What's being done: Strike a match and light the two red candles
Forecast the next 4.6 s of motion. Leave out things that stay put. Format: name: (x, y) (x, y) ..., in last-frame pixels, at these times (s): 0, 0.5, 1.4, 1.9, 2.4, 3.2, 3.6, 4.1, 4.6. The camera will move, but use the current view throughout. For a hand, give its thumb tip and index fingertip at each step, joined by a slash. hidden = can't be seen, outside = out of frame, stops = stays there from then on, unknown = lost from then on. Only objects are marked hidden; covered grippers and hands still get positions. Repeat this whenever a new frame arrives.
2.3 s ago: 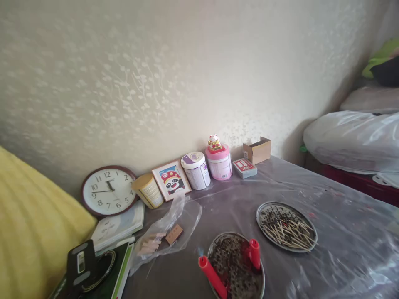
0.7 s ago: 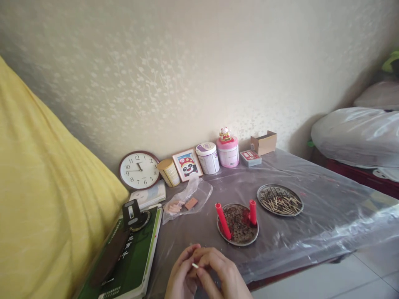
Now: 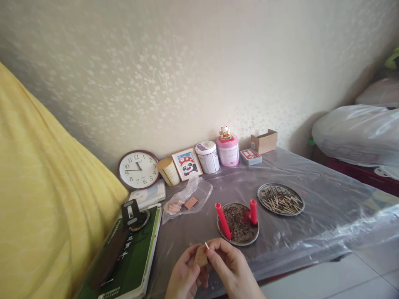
wooden matchstick: (207, 246) (207, 246) (207, 245) (207, 245) (207, 246) (215, 241) (216, 242) (213, 246) (206, 256)
small brown match striker pad: (201, 256) (201, 256) (201, 256) (201, 255) (202, 257) (192, 247) (192, 247) (194, 250) (196, 252)
left hand: (197, 264)/(203, 247) (196, 265)/(203, 249) (198, 266)/(204, 250) (197, 264)/(204, 249) (199, 265)/(205, 254) (185, 252)/(194, 247) (185, 252)/(196, 245) (188, 256)/(199, 247) (190, 259)/(200, 247)
right hand: (207, 248)/(208, 260) (207, 248)/(208, 260) (207, 248)/(208, 259) (208, 247)/(208, 259) (208, 248)/(207, 260) (212, 244)/(213, 245) (215, 241)/(215, 239) (216, 246)/(215, 248) (212, 263)/(208, 263)

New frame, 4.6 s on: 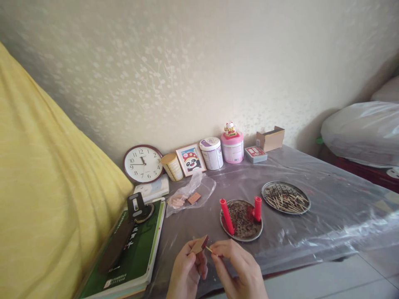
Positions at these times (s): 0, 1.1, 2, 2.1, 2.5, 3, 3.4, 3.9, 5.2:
wooden matchstick: (210, 250) (211, 248) (216, 237) (217, 237) (219, 236) (218, 234) (217, 235) (218, 234) (219, 217)
small brown match striker pad: (200, 245) (200, 248) (172, 234) stops
left hand: (194, 251)/(204, 241) (197, 261)/(204, 249) (166, 237)/(174, 229) (166, 237)/(173, 230) (167, 237)/(173, 231) stops
right hand: (216, 256)/(212, 257) (219, 249)/(214, 250) (223, 233)/(221, 242) (224, 233)/(222, 243) (226, 232)/(223, 241) (225, 231)/(223, 239) (225, 233)/(221, 240) (224, 234)/(219, 238) (228, 221)/(225, 221)

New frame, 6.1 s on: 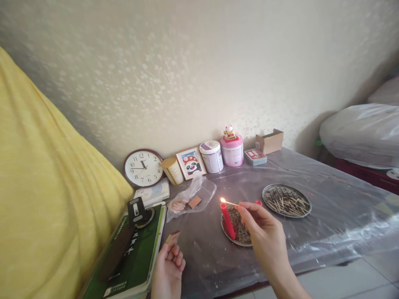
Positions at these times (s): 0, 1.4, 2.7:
wooden matchstick: (231, 203) (263, 199) (268, 202)
right hand: (239, 207)/(239, 207) (273, 202)/(271, 203) (275, 204)/(273, 207)

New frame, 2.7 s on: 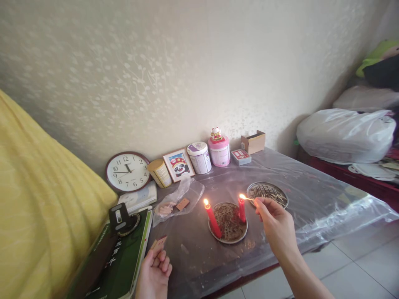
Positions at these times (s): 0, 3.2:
wooden matchstick: (249, 199) (261, 202)
small brown match striker pad: (159, 246) (172, 246)
left hand: (155, 247)/(161, 247) (167, 251)/(174, 250)
right hand: (255, 200)/(254, 203) (262, 207)/(258, 210)

